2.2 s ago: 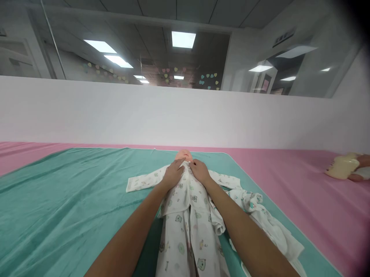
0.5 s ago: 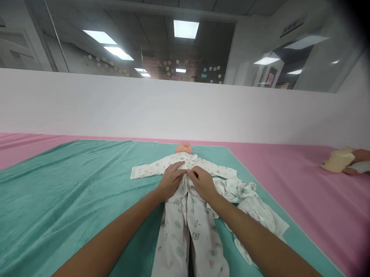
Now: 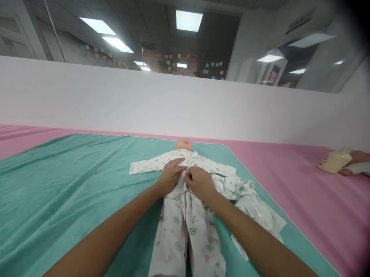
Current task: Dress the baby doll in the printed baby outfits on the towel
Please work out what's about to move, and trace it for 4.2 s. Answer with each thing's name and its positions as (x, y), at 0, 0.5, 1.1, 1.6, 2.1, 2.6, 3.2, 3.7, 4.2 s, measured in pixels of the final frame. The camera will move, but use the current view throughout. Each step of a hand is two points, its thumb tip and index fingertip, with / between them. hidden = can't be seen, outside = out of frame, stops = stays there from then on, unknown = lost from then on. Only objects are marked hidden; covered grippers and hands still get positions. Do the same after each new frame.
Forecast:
white baby top with pale green print: (185, 173) (187, 173) (206, 168) (203, 166) (158, 172) (160, 174) (159, 177) (160, 177) (218, 177)
left hand: (181, 170)/(189, 169) (180, 172)/(186, 180) (135, 162)/(139, 166) (157, 169)/(163, 168) (159, 166)/(159, 166) (157, 164)/(154, 167) (148, 156)/(148, 161) (144, 156)/(144, 164) (144, 160)/(144, 167)
right hand: (189, 174)/(191, 179) (192, 172)/(194, 176) (232, 166)/(233, 171) (209, 157)/(207, 156) (164, 163)/(163, 161) (168, 160)/(166, 156) (164, 161)/(165, 157) (176, 157)/(176, 154) (226, 170)/(224, 167)

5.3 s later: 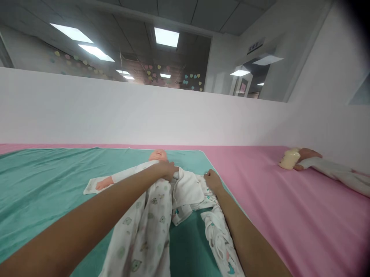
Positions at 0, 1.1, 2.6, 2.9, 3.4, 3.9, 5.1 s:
white baby top with pale green print: (185, 187) (174, 190) (140, 186) stops
white baby pants with pale green print: (142, 227) (142, 227) (126, 217) (125, 220) (121, 226) (119, 233) (117, 261)
left hand: (170, 182)/(178, 172) (165, 170)/(164, 168) (128, 186)/(127, 177) (124, 197)/(122, 188) (119, 194)/(117, 197) (111, 212)/(117, 205) (102, 247)/(90, 245)
right hand: (207, 176)/(209, 177) (214, 173)/(217, 175) (149, 181)/(157, 172) (147, 183)/(157, 185) (148, 183)/(151, 195) (147, 192)/(152, 195) (133, 255)/(140, 248)

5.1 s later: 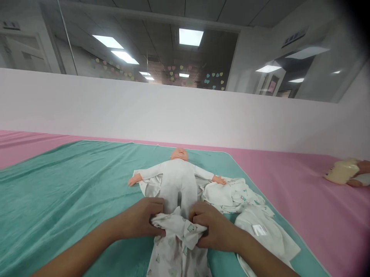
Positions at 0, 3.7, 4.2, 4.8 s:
white baby pants with pale green print: (179, 245) hidden hidden outside

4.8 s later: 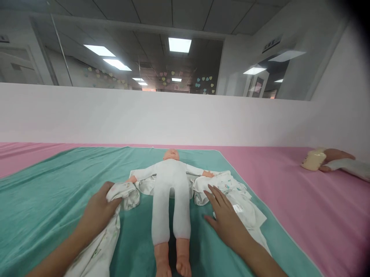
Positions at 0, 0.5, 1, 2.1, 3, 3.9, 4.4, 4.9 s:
baby doll with white body: (172, 175) (172, 175) (172, 175) (172, 175) (171, 174) (136, 158) (87, 159) (85, 166)
white baby top with teal print: (246, 219) (238, 222) (240, 226) (250, 223) (251, 217) stops
white baby pants with teal print: (226, 189) (232, 190) (222, 192) (250, 190) (247, 190) stops
left hand: (119, 195)/(120, 188) (129, 198)/(135, 194) (135, 197)/(130, 205) (134, 197)/(136, 197) (159, 179)/(158, 175) unknown
right hand: (207, 213)/(203, 192) (211, 193)/(206, 192) (230, 192)/(220, 182) (255, 207)/(246, 203) (183, 171)/(179, 173) (149, 157)/(148, 157) (98, 156)/(106, 154) (95, 162)/(99, 164)

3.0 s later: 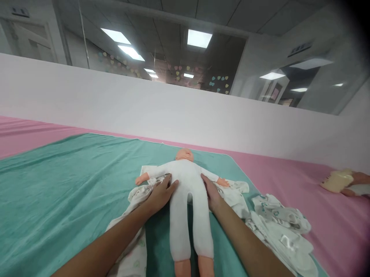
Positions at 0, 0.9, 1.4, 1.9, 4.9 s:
baby doll with white body: (187, 178) (153, 156) (101, 150) (98, 157) (100, 157)
right hand: (200, 176)/(194, 178) (167, 157)/(165, 156) (111, 147)/(118, 146) (108, 153)/(110, 155) (161, 211)/(152, 211)

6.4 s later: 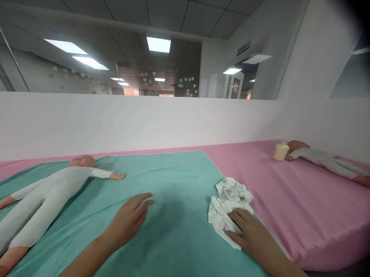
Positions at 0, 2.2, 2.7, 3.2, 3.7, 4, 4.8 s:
white baby top with teal print: (227, 220) (147, 197) (147, 195) (135, 201) (150, 221) (149, 224) (167, 217)
right hand: (230, 227)/(231, 223) (182, 202)/(183, 200) (182, 184)/(179, 190) (193, 176)/(187, 173) (187, 178)/(186, 173) (172, 186)/(168, 178) (177, 196)/(173, 197)

